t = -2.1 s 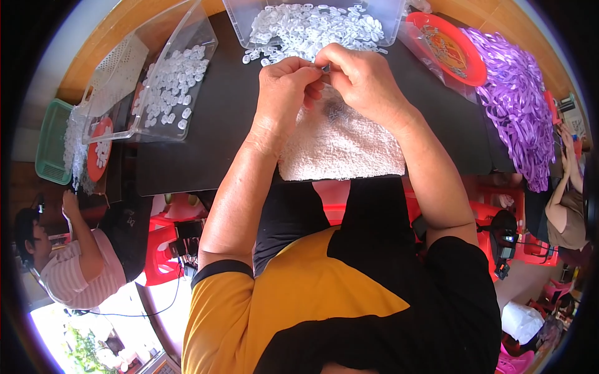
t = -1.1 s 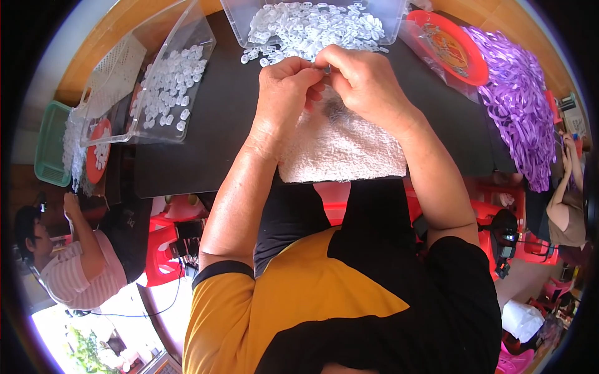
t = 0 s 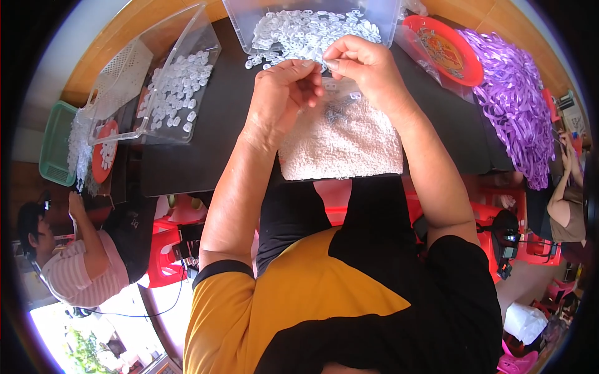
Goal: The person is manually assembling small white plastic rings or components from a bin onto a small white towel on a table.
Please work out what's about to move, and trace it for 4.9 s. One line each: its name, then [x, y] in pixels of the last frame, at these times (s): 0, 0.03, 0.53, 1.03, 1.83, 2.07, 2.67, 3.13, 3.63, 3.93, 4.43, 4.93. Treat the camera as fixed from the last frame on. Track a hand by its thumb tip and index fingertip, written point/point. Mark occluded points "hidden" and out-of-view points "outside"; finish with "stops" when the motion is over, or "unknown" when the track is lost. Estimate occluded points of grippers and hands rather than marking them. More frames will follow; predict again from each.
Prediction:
small clear plastic clip half: [329, 85] [329, 85] hidden hidden [328, 71] [330, 72] hidden hidden hidden hidden hidden hidden
left hand: [308, 62]/[317, 70] [305, 62]/[315, 69] [330, 87]/[326, 84] [326, 87]/[325, 83] [325, 71]/[326, 74] [325, 70]/[324, 72] [328, 75]/[319, 72] [316, 66]/[320, 70] [310, 61]/[321, 68] [318, 64]/[329, 73] [309, 61]/[318, 68] [304, 60]/[310, 64]
right hand: [333, 65]/[329, 61] [334, 63]/[330, 58] [339, 61]/[334, 56] [338, 62]/[336, 57] [333, 65]/[333, 65] [337, 66]/[336, 69] [331, 63]/[331, 69] [332, 61]/[328, 65] [324, 62]/[318, 60] [326, 62]/[324, 63] [326, 61]/[323, 63] [335, 90]/[338, 86]

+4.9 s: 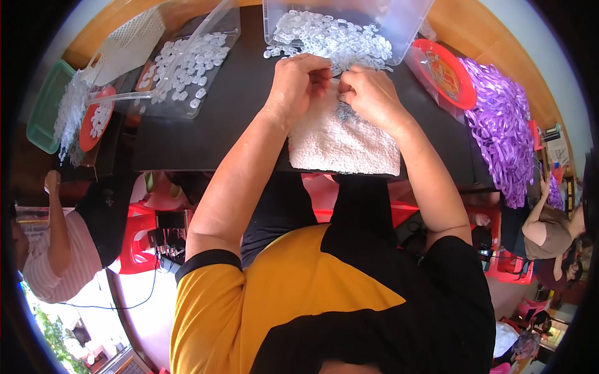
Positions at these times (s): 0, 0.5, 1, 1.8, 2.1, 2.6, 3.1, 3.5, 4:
left hand: [324, 61]/[329, 66] [326, 61]/[330, 66] [315, 54]/[320, 56] [320, 49]/[325, 52] [336, 54]/[339, 59] [343, 60]/[344, 64] [346, 64]/[346, 67] stops
right hand: [344, 94]/[348, 91] [344, 94]/[346, 90] [331, 90]/[334, 86] [329, 84]/[326, 79] [358, 59]/[354, 52] [359, 59]/[356, 52] [355, 63]/[357, 55] stops

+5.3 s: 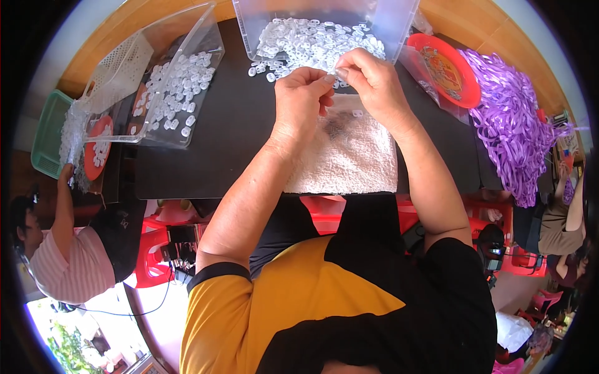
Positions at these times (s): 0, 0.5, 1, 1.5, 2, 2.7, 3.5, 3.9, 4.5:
small translucent white plastic clip: hidden hidden hidden hidden hidden hidden [294, 34] [332, 39] [389, 111]
left hand: [332, 77]/[331, 81] [329, 77]/[329, 82] [325, 75]/[326, 80] [322, 74]/[324, 79] [316, 71]/[318, 75] [323, 75]/[325, 79] [326, 76]/[328, 80] [322, 72]/[323, 77] [318, 70]/[319, 72]
right hand: [344, 71]/[342, 66] [334, 72]/[337, 72] [336, 69]/[336, 69] [338, 68]/[335, 70] [329, 42]/[329, 35] [303, 38]/[301, 35] [296, 35]/[295, 33] [333, 40]/[328, 40] [393, 112]/[389, 110]

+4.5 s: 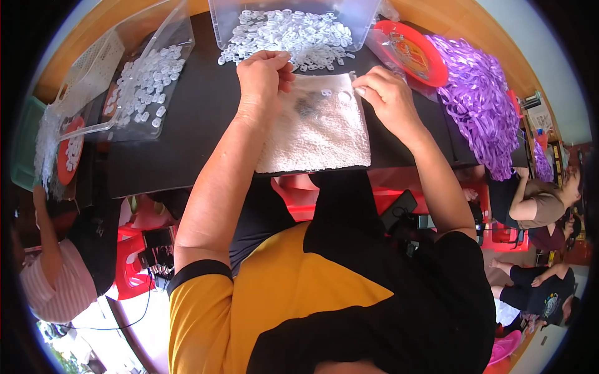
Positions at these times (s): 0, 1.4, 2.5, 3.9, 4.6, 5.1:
small translucent white plastic clip: [358, 90] [354, 104] [338, 103] [313, 50] [318, 50] [312, 52]
left hand: [286, 54]/[287, 56] [293, 56]/[296, 58] [297, 57]/[298, 60] [298, 55]/[299, 60] [299, 54]/[300, 59] [304, 57]/[304, 62]
right hand: [361, 90]/[357, 89] [364, 104]/[358, 101] [346, 105]/[344, 100] [315, 47]/[313, 49] [321, 46]/[315, 50] [315, 50]/[314, 55]

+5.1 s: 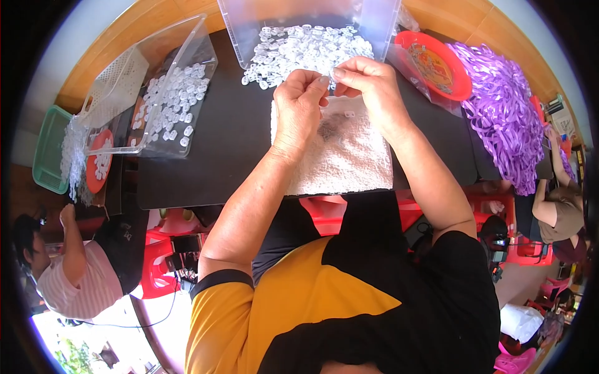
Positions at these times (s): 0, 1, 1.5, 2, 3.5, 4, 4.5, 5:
small white plastic piece with hole: [350, 114] hidden hidden hidden hidden hidden [334, 85] hidden
small translucent white plastic clip: [332, 74] [336, 84] [338, 90] [329, 87] [355, 41] [357, 49] [335, 81] [329, 91]
left hand: [326, 79]/[325, 83] [346, 91]/[339, 79] [348, 97]/[336, 85] [339, 92]/[328, 84] [344, 116]/[342, 108] [343, 95]/[340, 94] [320, 82]/[326, 90] [317, 86]/[324, 95]
right hand: [335, 72]/[335, 77] [343, 73]/[340, 92] [343, 79]/[343, 97] [337, 79]/[337, 100] [354, 41]/[351, 57] [356, 49]/[356, 65] [340, 82]/[337, 78] [340, 97]/[337, 88]

